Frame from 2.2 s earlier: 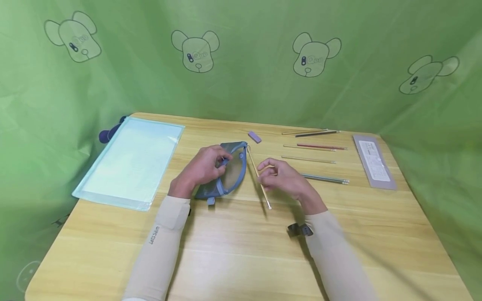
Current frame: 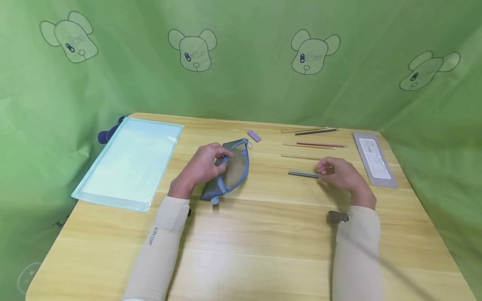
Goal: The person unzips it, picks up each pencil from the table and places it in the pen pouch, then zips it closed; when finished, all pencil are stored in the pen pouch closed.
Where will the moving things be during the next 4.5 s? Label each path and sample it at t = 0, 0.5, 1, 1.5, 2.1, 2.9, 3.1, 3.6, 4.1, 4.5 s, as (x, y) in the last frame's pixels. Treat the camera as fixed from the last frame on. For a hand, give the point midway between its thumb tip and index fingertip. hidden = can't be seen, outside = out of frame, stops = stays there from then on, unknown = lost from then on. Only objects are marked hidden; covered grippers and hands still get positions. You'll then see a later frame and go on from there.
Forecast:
black pencil: (313, 176) (318, 178) (318, 180) (313, 178) (313, 180) (310, 182) (309, 182) (306, 178) (285, 170) (258, 176)
right hand: (327, 174) (329, 181) (329, 178) (324, 178) (321, 179) (320, 180) (319, 179) (316, 172) (297, 162) (269, 167)

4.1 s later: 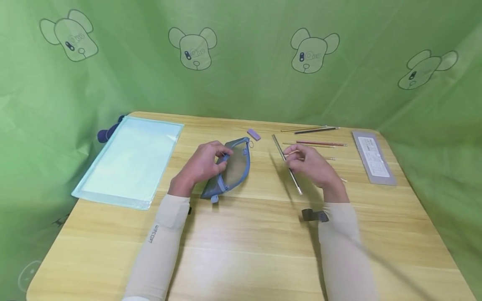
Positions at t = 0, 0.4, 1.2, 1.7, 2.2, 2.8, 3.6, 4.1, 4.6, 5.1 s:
black pencil: (287, 165) (259, 172) (237, 172) hidden hidden hidden hidden hidden hidden hidden
teal pencil: (313, 164) (313, 164) (313, 164) (313, 164) (313, 164) (317, 167) (316, 172) (314, 173) (312, 175) (312, 176)
right hand: (297, 160) (269, 166) (251, 162) (278, 157) (314, 155) (327, 160) (324, 171) (323, 174) stops

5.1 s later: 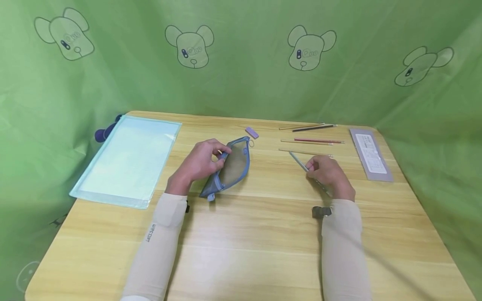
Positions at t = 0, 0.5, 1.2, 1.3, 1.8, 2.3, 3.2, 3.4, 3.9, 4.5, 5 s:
teal pencil: (308, 172) (304, 170) (271, 170) (266, 171) (251, 171) (250, 166) (236, 167) hidden hidden hidden hidden
left hand: (239, 157) (238, 157) (239, 157) (239, 158) (248, 163) (244, 160) (243, 159) stops
right hand: (318, 172) (314, 165) (282, 166) (278, 167) (263, 165) (258, 163) (250, 172) (247, 173) (278, 157) (319, 147) (321, 156)

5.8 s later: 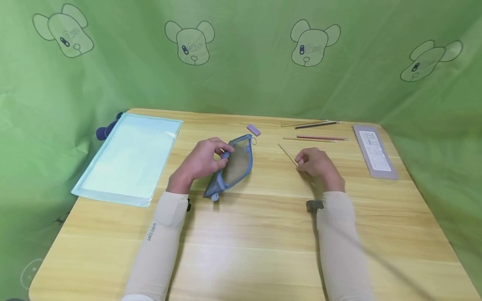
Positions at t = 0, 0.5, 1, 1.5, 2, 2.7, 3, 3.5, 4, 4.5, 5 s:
yellow pencil: (297, 165) (294, 167) (290, 166) (285, 161) (267, 170) (246, 169) (238, 167) (233, 164) hidden hidden hidden
right hand: (308, 166) (305, 167) (301, 164) (297, 159) (280, 167) (260, 161) (256, 164) (256, 167) (293, 146) (319, 138) (322, 139)

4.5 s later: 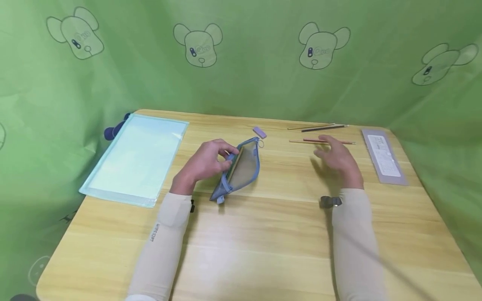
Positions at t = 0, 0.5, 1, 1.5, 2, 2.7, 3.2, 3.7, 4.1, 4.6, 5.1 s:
yellow pencil: (314, 143) (314, 143) (314, 143) (313, 147) (310, 155) (302, 164) (301, 165) (296, 159) (294, 158) (282, 170) (265, 168)
red pencil: (325, 141) (325, 141) (324, 140) (325, 145) (324, 151) (335, 152) stops
right hand: (327, 142) (329, 142) (327, 145) (328, 157) (325, 159) (312, 164) (309, 165) (305, 158) (304, 157) (292, 170) (272, 166)

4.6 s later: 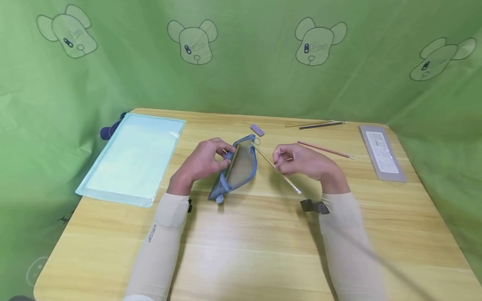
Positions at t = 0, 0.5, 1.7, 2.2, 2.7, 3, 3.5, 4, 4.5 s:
yellow pencil: (276, 169) (259, 167) hidden hidden hidden hidden hidden hidden hidden
red pencil: (325, 150) (325, 150) (325, 150) (325, 150) (326, 149) (322, 159) (311, 161) (308, 164) (305, 165)
right hand: (289, 168) (269, 165) (279, 142) (334, 141) (332, 152) (331, 159) (316, 162) (314, 163) (309, 165)

